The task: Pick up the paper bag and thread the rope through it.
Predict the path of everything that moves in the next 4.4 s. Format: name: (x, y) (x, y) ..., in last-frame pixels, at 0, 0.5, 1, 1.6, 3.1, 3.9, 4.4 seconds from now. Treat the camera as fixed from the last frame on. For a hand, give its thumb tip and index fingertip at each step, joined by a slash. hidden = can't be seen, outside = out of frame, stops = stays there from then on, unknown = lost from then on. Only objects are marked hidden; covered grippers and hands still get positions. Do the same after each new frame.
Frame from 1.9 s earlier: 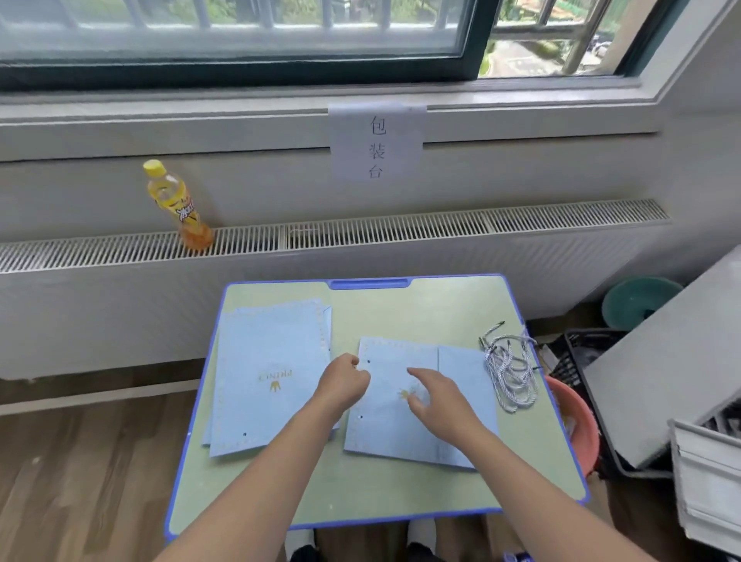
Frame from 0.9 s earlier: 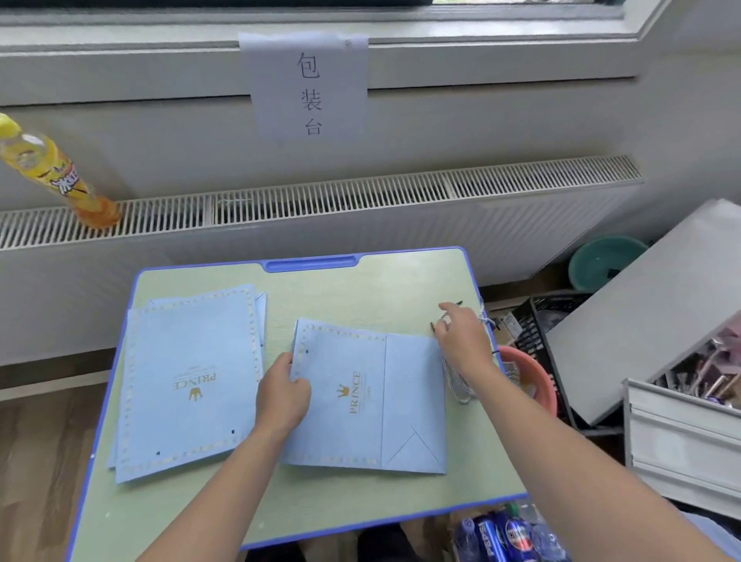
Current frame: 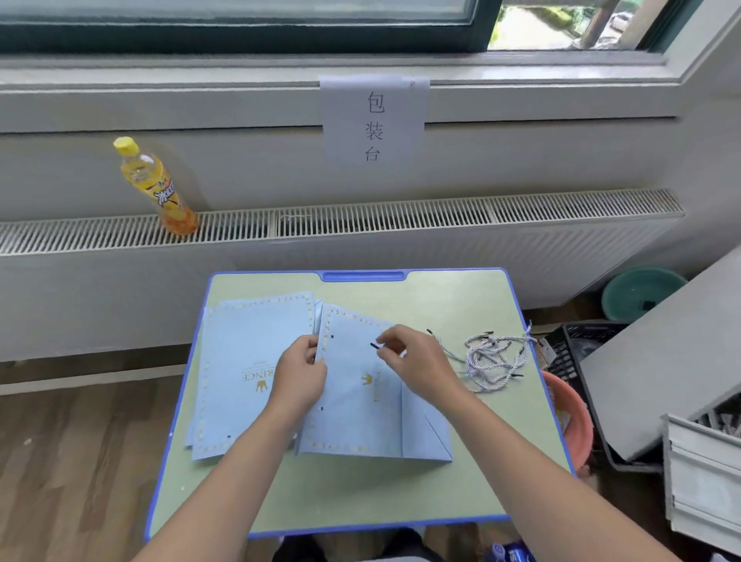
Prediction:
light blue paper bag: (370, 388) (352, 406) (359, 403) (378, 396) (370, 381) (367, 375) (366, 375)
blue-white braided rope: (446, 353) (410, 373) (349, 345) (359, 336) (364, 310) (356, 321) (356, 327)
left hand: (316, 368)/(335, 346) (311, 372)/(333, 338) (315, 367)/(359, 338) (334, 345)/(339, 348) (335, 366)/(344, 385) (340, 363)/(339, 373) (341, 362)/(340, 374)
right hand: (382, 350)/(377, 346) (343, 342)/(336, 345) (327, 353)/(335, 351) (377, 342)/(376, 334) (357, 335)/(358, 331) (362, 348)/(356, 337) (355, 361)/(340, 357)

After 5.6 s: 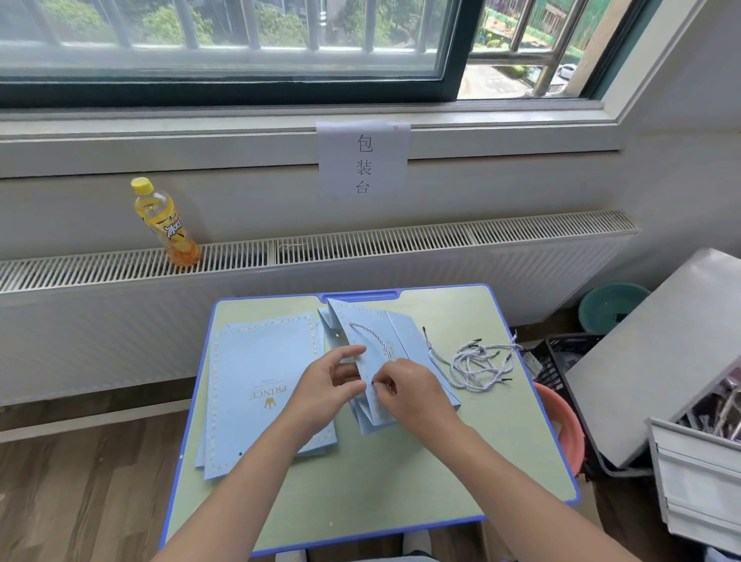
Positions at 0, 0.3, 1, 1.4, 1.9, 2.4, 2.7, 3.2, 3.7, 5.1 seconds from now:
light blue paper bag: (382, 359) (384, 351) (382, 356) (383, 349) (380, 353) (385, 329) (399, 339) (400, 383) (394, 389) (390, 399)
blue-white braided rope: (377, 340) (382, 331) (379, 339) (388, 332) (385, 331) (409, 329) (383, 300) hidden hidden hidden
blue-white braided rope: hidden hidden hidden hidden hidden hidden hidden hidden (445, 358) (388, 333)
left hand: (361, 385)/(367, 350) (368, 373)/(363, 337) (381, 385)/(372, 374) (381, 379)/(377, 366) (361, 366)/(374, 368) (383, 345)/(375, 360) (398, 318)/(399, 323) (380, 315)/(396, 313) (358, 344)/(376, 335) (372, 342)/(396, 336)
right hand: (380, 380)/(375, 381) (367, 386)/(374, 375) (393, 383)/(392, 386) (395, 380)/(394, 375) (411, 369)/(409, 372) (424, 308)/(421, 312) (448, 275)/(421, 293) (420, 314)/(413, 311) (436, 328)/(442, 326) (393, 326)/(390, 334)

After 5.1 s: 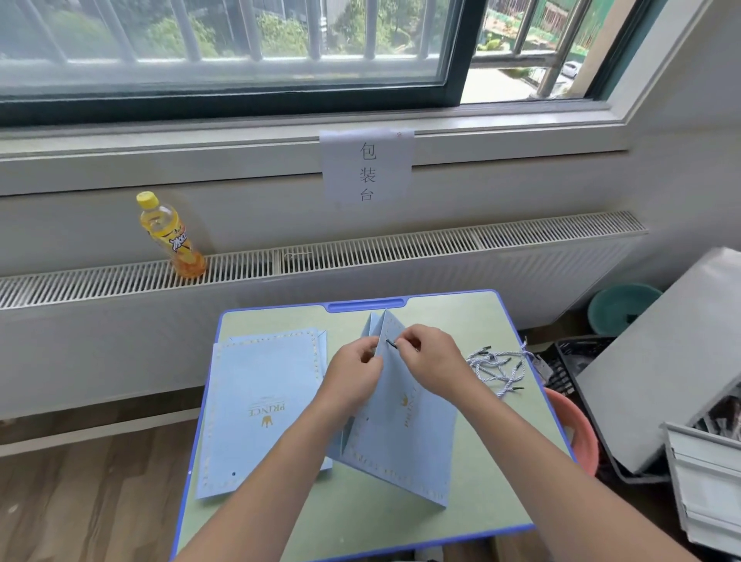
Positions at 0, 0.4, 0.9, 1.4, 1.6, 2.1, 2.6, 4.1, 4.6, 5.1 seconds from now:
light blue paper bag: (399, 415) (400, 412) (409, 417) (419, 415) (424, 412) (431, 413) (415, 393) (411, 394) (400, 367) (391, 352)
blue-white braided rope: (396, 345) (400, 350) (407, 359) (428, 356) (439, 353) (435, 354) (415, 369) (409, 339) (404, 343) (393, 330)
left hand: (381, 356)/(405, 350) (381, 356)/(405, 340) (374, 370)/(414, 347) (401, 343)/(406, 345) (399, 344)/(400, 352) (407, 366)/(404, 384) (365, 372)/(373, 343) (378, 376)/(396, 365) (378, 391)/(388, 358) (381, 372)/(375, 342)
right hand: (401, 338)/(398, 347) (405, 343)/(407, 358) (387, 364)/(389, 357) (422, 365)/(410, 341) (434, 359)/(428, 350) (421, 354)/(411, 350) (441, 397)/(433, 396) (405, 380)/(401, 379) (404, 388)/(400, 388) (390, 378)/(396, 373)

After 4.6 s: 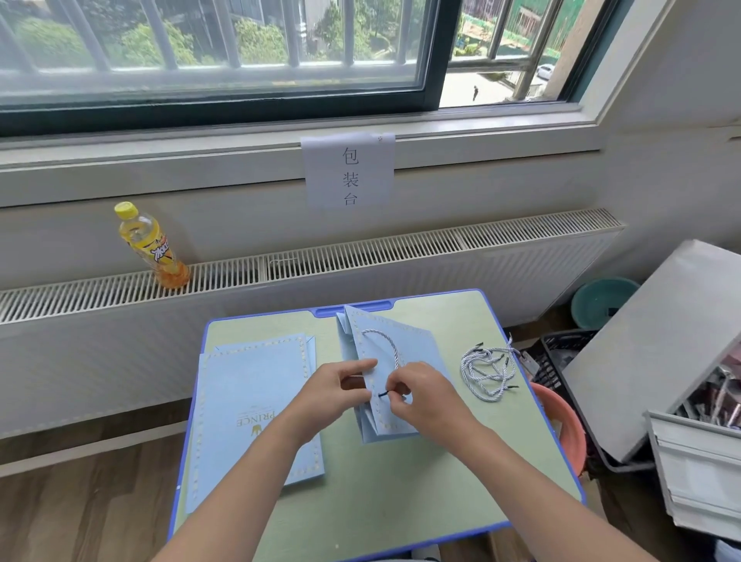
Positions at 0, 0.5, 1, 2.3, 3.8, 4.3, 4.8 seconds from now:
light blue paper bag: (388, 369) (378, 354) (380, 353) (394, 363) (378, 355) (394, 363) (408, 347)
blue-white braided rope: (391, 345) (380, 333) (375, 327) (399, 350) (388, 360) (396, 342) hidden
left hand: (367, 394)/(376, 360) (370, 374)/(363, 345) (375, 353)/(361, 332) (377, 363)/(394, 352) (346, 337)/(354, 349) (373, 316)/(386, 329) (373, 316)/(380, 319)
right hand: (393, 390)/(389, 390) (378, 380)/(385, 375) (402, 366)/(406, 372) (392, 337)/(393, 321) (397, 377)/(399, 378) (389, 345)/(386, 339) (425, 336)/(410, 337)

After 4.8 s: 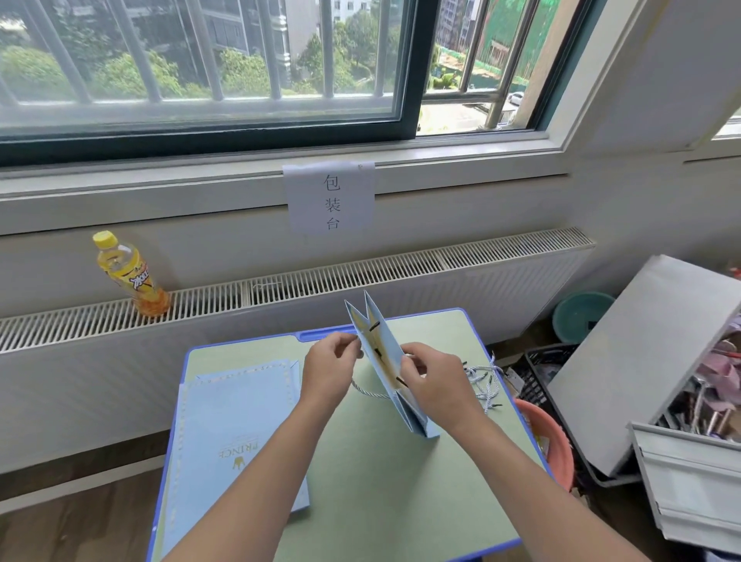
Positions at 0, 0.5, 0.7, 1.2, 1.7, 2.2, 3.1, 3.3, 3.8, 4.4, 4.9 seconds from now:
light blue paper bag: (391, 371) (405, 363) (406, 363) (403, 361) (392, 371) (389, 377) (386, 327) (370, 362) (390, 422) (386, 426) (387, 432)
blue-white braided rope: (357, 386) (349, 367) (371, 350) (354, 366) (369, 385) (385, 406) hidden hidden hidden (366, 355) (364, 357)
blue-white braided rope: hidden hidden hidden hidden hidden hidden (387, 350) (400, 358) (388, 405) (387, 412) (383, 418)
left hand: (356, 340)/(363, 344) (340, 362)/(343, 358) (371, 371)/(376, 358) (363, 386)/(363, 396) (393, 374)/(398, 364) (364, 346)/(362, 348) (355, 379)/(371, 345) (333, 363)/(344, 362) (360, 442)/(337, 404) (371, 456)/(369, 434) (373, 417)/(354, 395)
right hand: (407, 359)/(393, 361) (426, 352)/(428, 370) (422, 350)/(420, 367) (429, 349)/(432, 365) (391, 369)/(382, 360) (416, 349)/(403, 346) (409, 316)/(401, 319) (417, 348)/(425, 329) (428, 394)/(423, 383) (414, 417)/(408, 403) (388, 400)/(386, 377)

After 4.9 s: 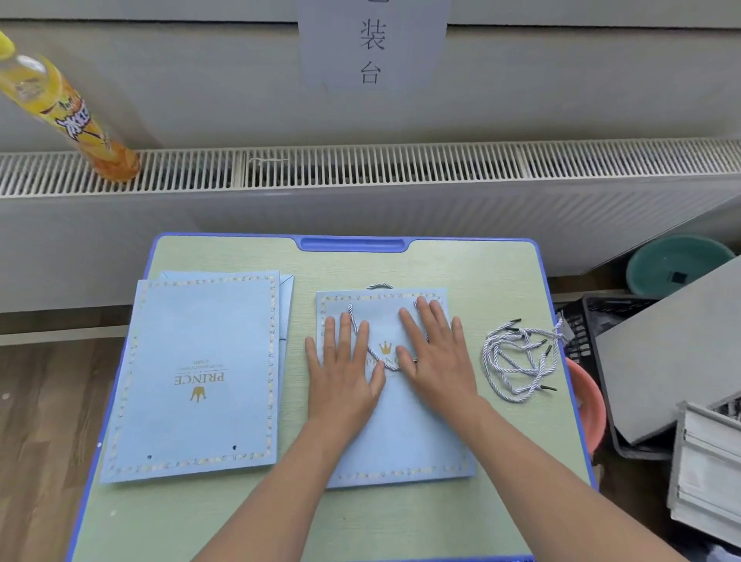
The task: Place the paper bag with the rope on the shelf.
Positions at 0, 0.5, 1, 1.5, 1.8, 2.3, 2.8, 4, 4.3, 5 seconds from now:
light blue paper bag: (391, 386) (411, 403) (302, 411) hidden hidden hidden hidden hidden hidden hidden
blue-white braided rope: (390, 369) (414, 382) (296, 385) hidden hidden hidden hidden hidden hidden hidden
left hand: (376, 366)/(359, 331) (355, 378)/(323, 360) (203, 389)/(146, 345) unknown
right hand: (401, 349)/(404, 316) (445, 358)/(464, 324) (369, 313)/(377, 259) outside unknown

